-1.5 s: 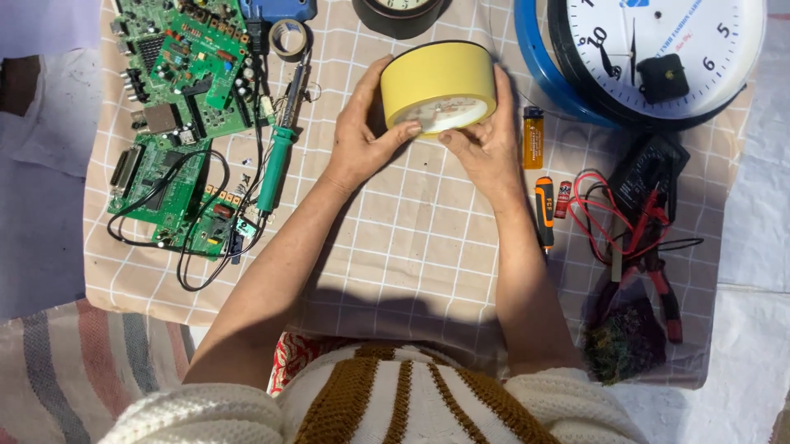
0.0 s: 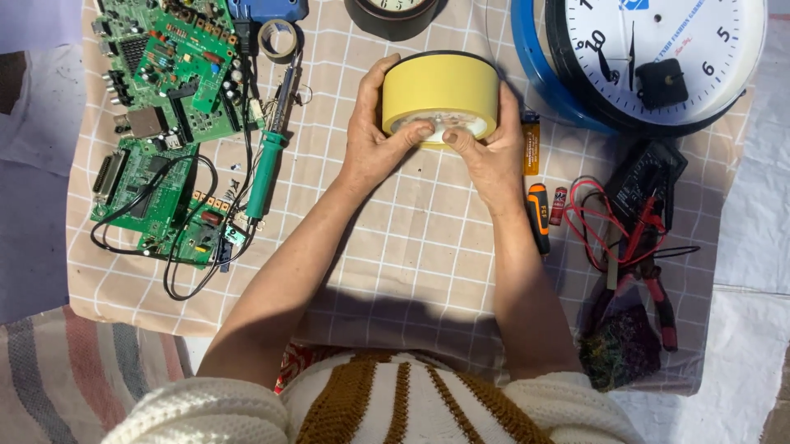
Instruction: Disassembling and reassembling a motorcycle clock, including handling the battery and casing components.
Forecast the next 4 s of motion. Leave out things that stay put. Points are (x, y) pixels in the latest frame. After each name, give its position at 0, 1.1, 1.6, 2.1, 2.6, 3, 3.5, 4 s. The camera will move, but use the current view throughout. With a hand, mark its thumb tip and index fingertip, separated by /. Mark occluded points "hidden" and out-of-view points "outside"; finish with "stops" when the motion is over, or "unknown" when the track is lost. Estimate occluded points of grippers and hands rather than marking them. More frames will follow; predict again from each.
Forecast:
yellow round clock: (441, 97) (465, 72) (484, 68) (484, 57) (485, 59) (488, 61) (489, 57) (508, 58)
black clock casing with red trim: (394, 15) (394, 15) (394, 15) outside outside outside outside (382, 48)
motorcycle clock dial on black base: (395, 4) (395, 4) (395, 4) outside outside outside outside (384, 49)
left hand: (435, 129)/(395, 60) (425, 106)/(400, 60) (416, 94)/(380, 51) (428, 24)/outside (418, 18)/outside (419, 29)/outside outside (384, 50)/outside
right hand: (444, 136)/(490, 77) (455, 121)/(505, 81) (466, 113)/(514, 86) (472, 114)/(509, 82) (474, 114)/(509, 83) (475, 115)/(511, 85) (476, 112)/(515, 79) (488, 111)/(521, 87)

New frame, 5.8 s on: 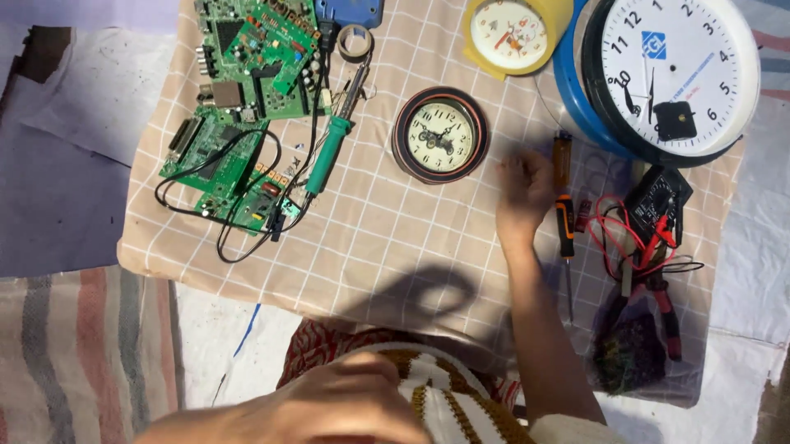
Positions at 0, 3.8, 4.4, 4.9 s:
right hand: (512, 164)/(517, 154) (709, 259)/(716, 242) (492, 145)/(504, 123) (474, 135)/(478, 115)

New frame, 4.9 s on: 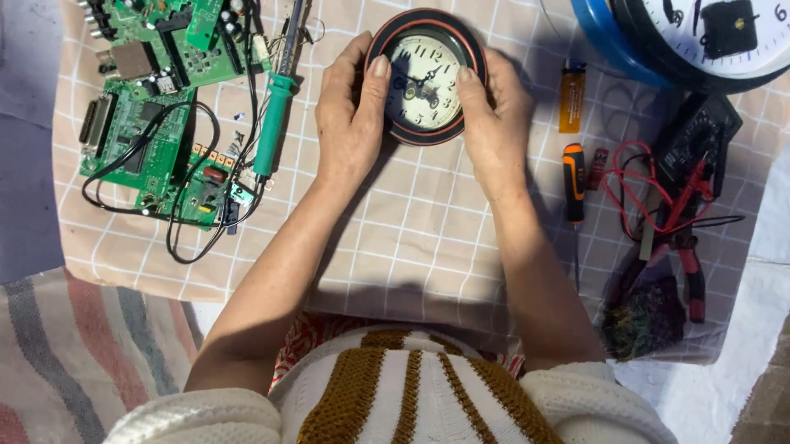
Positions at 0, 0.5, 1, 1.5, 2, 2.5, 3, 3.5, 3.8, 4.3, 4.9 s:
black clock casing with red trim: (426, 76) (433, 78) (479, 81) (494, 77) (490, 73) (493, 77) (497, 80) (468, 84) (442, 91) (435, 84) (432, 82)
motorcycle clock dial on black base: (425, 83) (433, 85) (438, 93) stops
left hand: (382, 68)/(365, 38) (378, 56)/(384, 54) (394, 20)/(401, 58) (386, 31)/(394, 23) (392, 25)/(401, 27) (400, 38)/(403, 44) (392, 34)/(390, 57) (385, 29)/(386, 56) (385, 28)/(398, 51) (402, 35)/(401, 54) (405, 38)/(407, 41)
right hand: (467, 79)/(471, 49) (475, 79)/(477, 56) (523, 74)/(514, 56) (535, 68)/(522, 58) (535, 59)/(523, 40) (533, 57)/(520, 60) (536, 51)/(524, 65) (524, 54)/(513, 68) (505, 59)/(492, 36) (498, 55)/(490, 59) (492, 55)/(487, 62)

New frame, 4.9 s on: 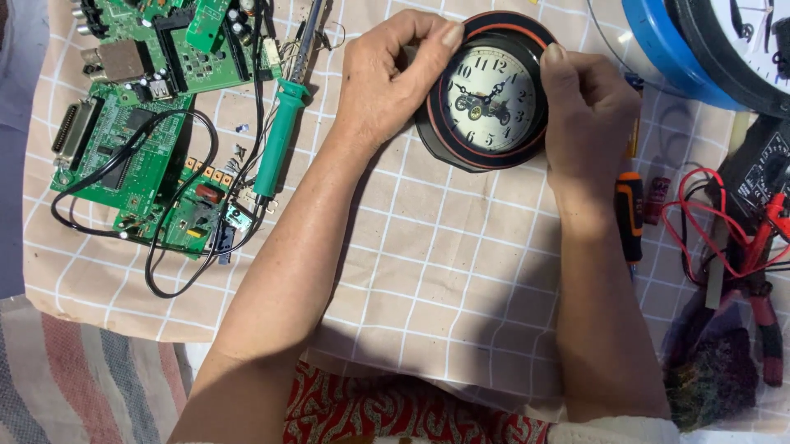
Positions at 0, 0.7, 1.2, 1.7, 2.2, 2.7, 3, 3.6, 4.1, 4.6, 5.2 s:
black clock casing with red trim: (490, 91) (487, 97) (490, 91) (485, 92) (484, 94) (482, 109) (465, 180) (463, 172) (461, 166) stops
motorcycle clock dial on black base: (488, 101) (488, 101) (488, 101) (488, 101) (488, 101) (483, 114) (464, 180) (459, 172) stops
left hand: (453, 34)/(450, 40) (443, 23)/(447, 58) (436, 20)/(451, 42) (432, 18)/(441, 43) (447, 33)/(443, 24) (440, 18)/(442, 41) (444, 24)/(442, 51) (443, 23)/(446, 34) stops
right hand: (554, 59)/(543, 69) (533, 68)/(530, 57) (541, 70)/(537, 55) (542, 69)/(533, 72) (550, 65)/(544, 89) (521, 102)/(521, 64) (488, 150)/(468, 127) (490, 143)/(481, 107) (489, 128)/(489, 102) (484, 130)/(479, 100) (482, 124)/(476, 93)

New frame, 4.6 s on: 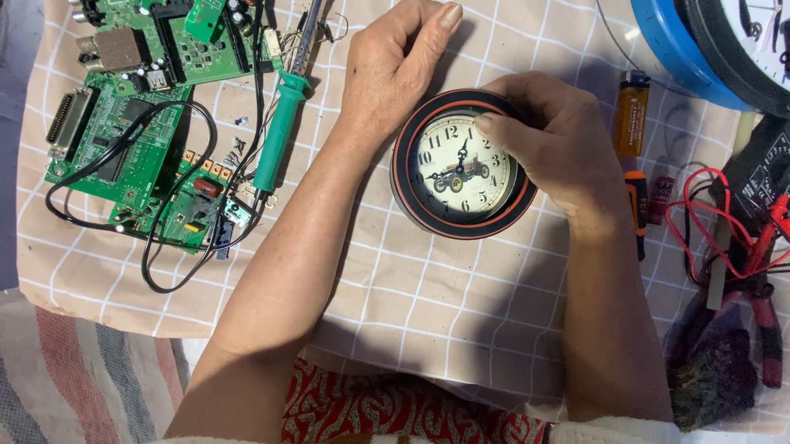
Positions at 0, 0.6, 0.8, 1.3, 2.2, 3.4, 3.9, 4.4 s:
black clock casing with red trim: (463, 164) (464, 162) (459, 163) (459, 163) (468, 164) (533, 152) (531, 157) (500, 121)
motorcycle clock dial on black base: (463, 166) (461, 165) (458, 166) (460, 167) (473, 170) (480, 139) (472, 140) (437, 117)
left hand: (451, 17)/(453, 29) (448, 18)/(453, 24) (447, 17)/(451, 29) (450, 14)/(451, 22) (351, 155)/(382, 167) (454, 76)/(533, 57) (442, 82)/(536, 67) (406, 72)/(478, 20)
right hand: (489, 128)/(484, 98) (487, 121)/(482, 90) (486, 126)/(480, 93) (472, 147)/(470, 103) (501, 132)/(486, 110) (592, 99)/(572, 89) (589, 110)/(571, 107) (556, 177)/(587, 89)

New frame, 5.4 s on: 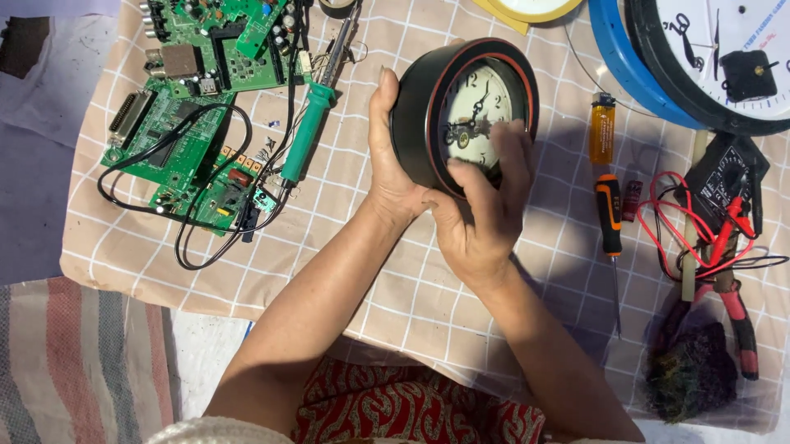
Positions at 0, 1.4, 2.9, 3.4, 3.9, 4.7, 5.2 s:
motorcycle clock dial on black base: (469, 123) (455, 116) (424, 122) (436, 117) (419, 122) (461, 115) (464, 134)
left hand: (383, 77)/(458, 63) (387, 79)/(450, 79) (397, 79)/(451, 87) (386, 76)/(435, 78) (385, 76)/(445, 85) (378, 78)/(443, 69) (406, 80)/(468, 72)
right hand: (423, 182)/(452, 166) (443, 180)/(464, 165) (514, 136)/(512, 121) (443, 173)/(482, 136) (460, 169)/(502, 141) (542, 143)/(537, 126) (515, 141)/(510, 130)

